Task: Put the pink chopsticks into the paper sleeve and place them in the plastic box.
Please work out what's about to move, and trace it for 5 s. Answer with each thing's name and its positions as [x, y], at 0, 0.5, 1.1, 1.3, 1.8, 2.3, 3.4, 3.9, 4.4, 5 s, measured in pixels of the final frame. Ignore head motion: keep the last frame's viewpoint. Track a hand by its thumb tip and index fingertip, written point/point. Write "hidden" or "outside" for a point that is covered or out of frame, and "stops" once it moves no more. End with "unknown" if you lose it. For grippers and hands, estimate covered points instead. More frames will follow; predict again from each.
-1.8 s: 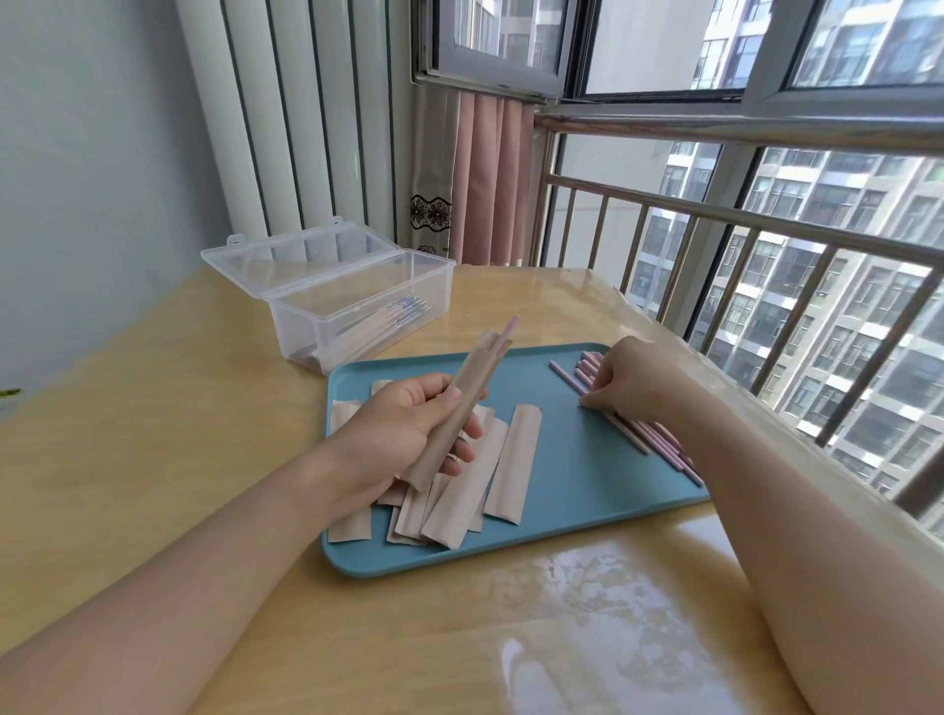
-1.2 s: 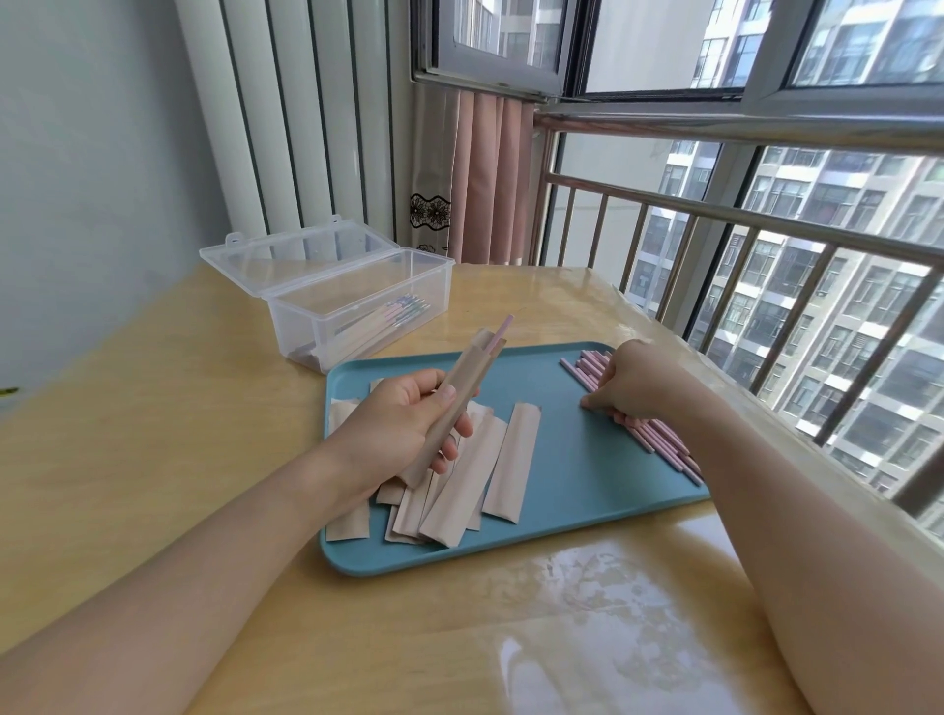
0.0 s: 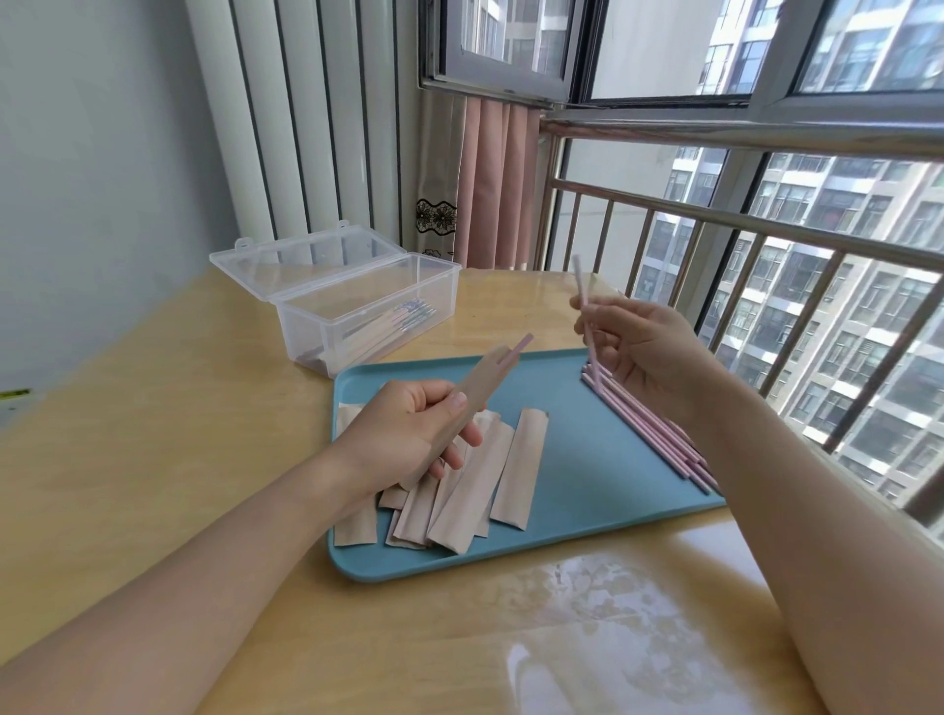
brown paper sleeve: [460, 413] [470, 413] [467, 413] [463, 414] [457, 407] [372, 269] hidden hidden hidden hidden
brown paper sleeve: [521, 469] [521, 469] [521, 469] [521, 469] [521, 469] [521, 469] [523, 465] [520, 442] [504, 379] [508, 404]
pink chopstick: [587, 323] [573, 312] [548, 333] [525, 347] [504, 356] hidden hidden hidden hidden hidden
pink chopstick: hidden hidden hidden hidden hidden hidden [611, 420] [570, 379] [562, 368] [617, 320]
left hand: [462, 392]/[485, 408] [469, 401]/[489, 414] [467, 398]/[487, 408] [463, 394]/[483, 404] [451, 367]/[471, 393] [345, 336]/[353, 345] [533, 449]/[485, 442] [536, 449]/[503, 459] [525, 353]/[509, 377] [524, 372]/[547, 386]
right hand: [583, 312]/[572, 314] [573, 310]/[563, 304] [567, 311]/[577, 285] [543, 331]/[533, 318] [525, 345]/[513, 344] [414, 208]/[420, 214] [600, 398]/[627, 399] [570, 368]/[563, 378] [561, 347]/[553, 354] [623, 309]/[616, 312]

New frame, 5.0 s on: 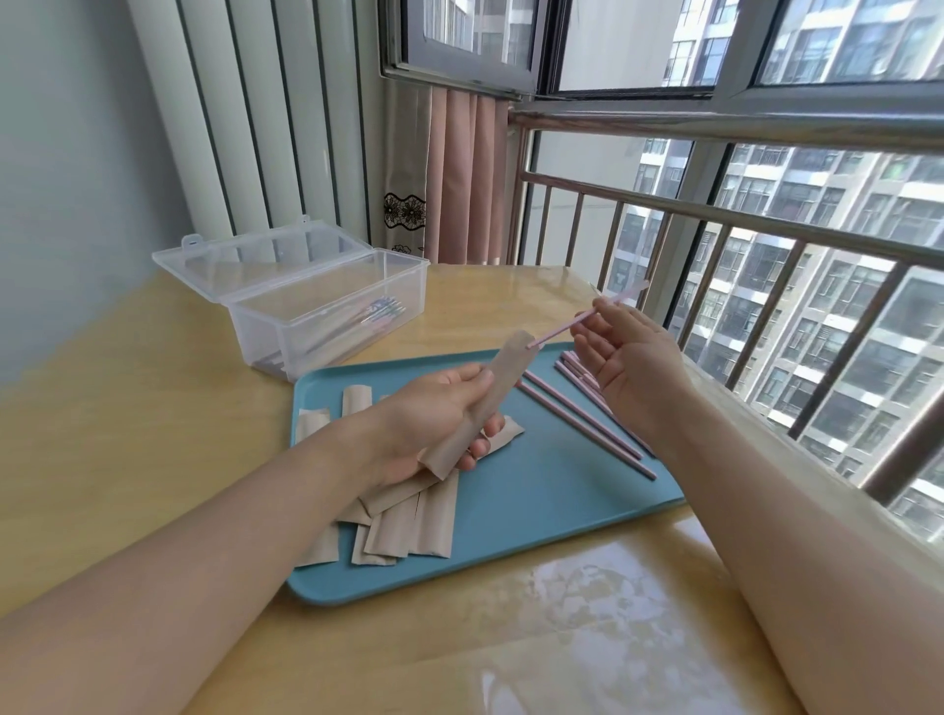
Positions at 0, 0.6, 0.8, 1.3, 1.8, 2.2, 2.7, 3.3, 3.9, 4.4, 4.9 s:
pink chopstick: [587, 314] [574, 318] [562, 327] [555, 337] [542, 344] [534, 352] [525, 348] [536, 366] [545, 362] [538, 360] [528, 358]
pink chopstick: [583, 416] [583, 416] [583, 416] [583, 416] [583, 416] [583, 416] [580, 413] [601, 326] [586, 325] [551, 344] [527, 350]
left hand: [493, 371]/[518, 384] [487, 374]/[515, 378] [486, 379]/[512, 400] [485, 375]/[511, 398] [491, 384]/[513, 404] [488, 376]/[511, 396] [481, 378]/[502, 400] [489, 389]/[501, 404] [499, 391]/[511, 405] [489, 381]/[505, 402] [488, 373]/[504, 399]
right hand: [593, 303]/[586, 306] [576, 320]/[563, 314] [549, 341]/[536, 337] [584, 321]/[570, 309] [562, 334]/[546, 326] [547, 349]/[534, 341] [543, 381]/[572, 400] [612, 302]/[600, 316] [593, 317]/[589, 320] [583, 312]/[566, 327] [544, 332]/[534, 352]

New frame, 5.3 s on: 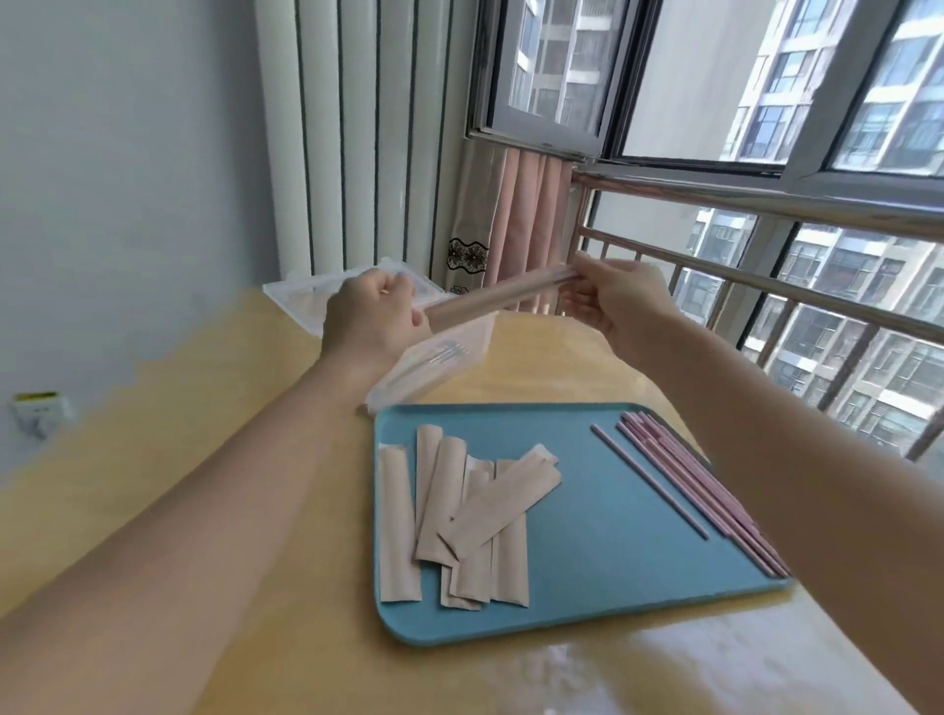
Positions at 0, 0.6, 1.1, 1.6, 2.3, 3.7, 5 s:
brown paper sleeve: [494, 298] [459, 333] [434, 358] stops
brown paper sleeve: [501, 507] [501, 507] [519, 501] [535, 488] [524, 475] [520, 495] [518, 504]
brown paper sleeve: hidden hidden hidden [505, 464] [517, 518] stops
pink chopstick: [649, 482] [649, 482] [640, 482] [611, 426] [626, 389] [584, 419] [577, 433]
left hand: [403, 275]/[421, 298] [523, 395]/[485, 414] [543, 472]/[522, 475] [544, 480]/[520, 473] [547, 394]/[557, 438] [556, 427]/[571, 467] [568, 443]/[567, 480]
right hand: [572, 260]/[563, 278] [520, 374]/[552, 386] [627, 464]/[668, 472] [605, 417]/[590, 412] [643, 376]/[640, 372] [614, 394]/[603, 401] [642, 465]/[668, 468]

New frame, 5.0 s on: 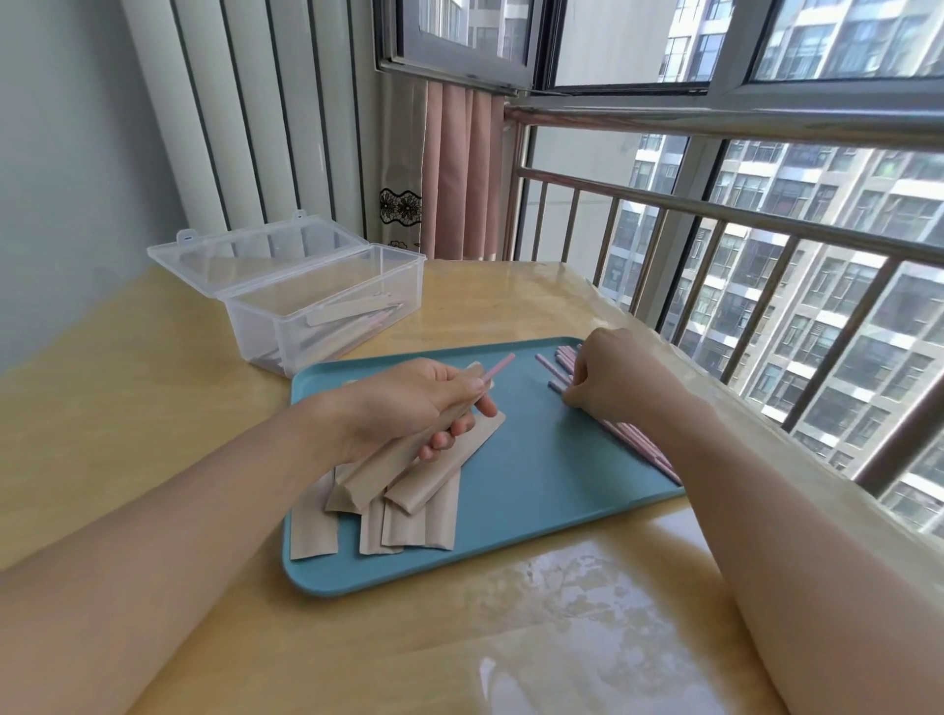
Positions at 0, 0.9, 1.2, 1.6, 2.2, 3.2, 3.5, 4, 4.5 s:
brown paper sleeve: [444, 461] [444, 461] [444, 461] [444, 461] [444, 461] [444, 461] [444, 461] [445, 456] [443, 410]
pink chopstick: [497, 367] [494, 371] [495, 362] [488, 358] [466, 364] hidden hidden hidden hidden
pink chopstick: [602, 422] [524, 340] [509, 343] [486, 351] [464, 358] hidden hidden hidden hidden
pink chopstick: hidden hidden hidden hidden hidden hidden [613, 432] [593, 436] [566, 422]
left hand: [489, 378]/[492, 416] [490, 387]/[505, 412] [484, 383]/[498, 407] [480, 379]/[495, 400] [485, 376]/[494, 397] [318, 292]/[311, 302] [459, 401]/[402, 405] [476, 435]/[433, 442] [448, 388]/[461, 402]
right hand: [574, 394]/[599, 394] [511, 349]/[504, 345] [546, 310]/[526, 304] [509, 334]/[482, 328] [485, 351]/[470, 350] [421, 258]/[398, 255] [535, 369]/[571, 372] [550, 396]/[587, 395] [543, 379]/[547, 393]

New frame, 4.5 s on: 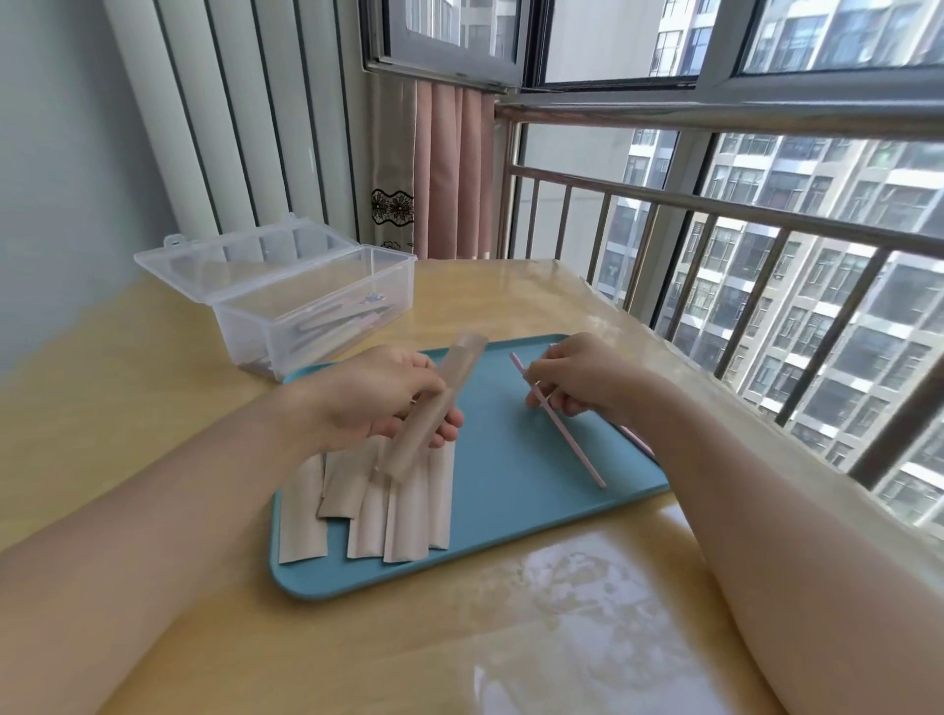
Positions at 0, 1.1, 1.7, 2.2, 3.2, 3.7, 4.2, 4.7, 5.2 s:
brown paper sleeve: [432, 410] [404, 398] [413, 413] [410, 417] [405, 421] [407, 425] [410, 423] [419, 434] [421, 434]
pink chopstick: [558, 419] [461, 361] [520, 324] [526, 321] [495, 341] [476, 359] [463, 357] [485, 364] [484, 371]
pink chopstick: hidden hidden hidden hidden hidden hidden [611, 421] [536, 342] [532, 330]
left hand: [437, 387]/[451, 401] [429, 337]/[460, 376] [444, 351]/[475, 380] [452, 356]/[482, 372] [458, 358]/[477, 395] [460, 362]/[482, 398] [454, 369]/[474, 393] [471, 378]/[484, 404] [473, 382]/[490, 405]
right hand: [534, 377]/[538, 391] [493, 329]/[485, 331] [548, 306]/[540, 303] [556, 298]/[545, 297] [529, 311]/[517, 312] [496, 340]/[483, 347] [560, 402]/[596, 392] [551, 300]/[540, 302] [571, 290]/[563, 298]

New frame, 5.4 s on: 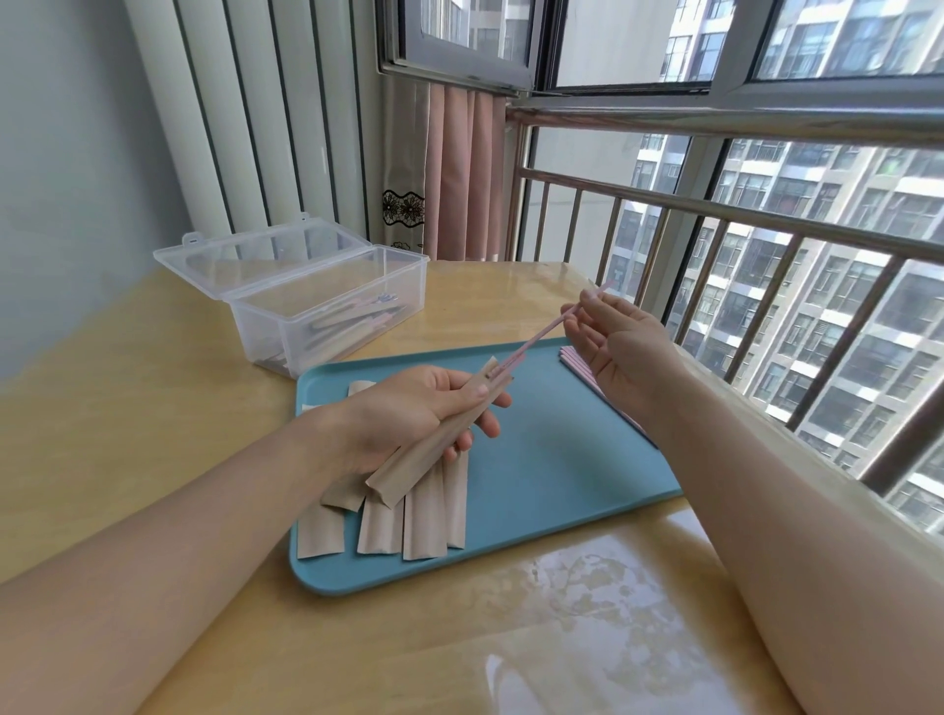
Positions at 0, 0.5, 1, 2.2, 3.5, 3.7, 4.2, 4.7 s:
brown paper sleeve: [425, 507] [425, 507] [425, 507] [425, 507] [455, 394] [451, 383] [454, 401] [451, 404]
pink chopstick: [507, 367] [505, 366] [487, 358] hidden hidden hidden hidden hidden
pink chopstick: [544, 332] [535, 332] [487, 351] hidden hidden hidden hidden hidden
bunch of pink chopsticks: [590, 379] hidden hidden hidden hidden [610, 391] [590, 419] [581, 425]
left hand: [489, 382]/[507, 405] [480, 375]/[502, 404] [464, 366]/[488, 391] [383, 319]/[359, 339] [480, 387]/[494, 399] [462, 341]/[485, 387] [488, 382]/[491, 385] [463, 374]/[490, 385]
right hand: [582, 298]/[576, 304] [554, 311]/[567, 293] [504, 340]/[490, 335] [404, 287]/[419, 295] [536, 332]/[552, 338] [589, 380]/[626, 376] [553, 384]/[568, 387] [534, 410]/[567, 406]

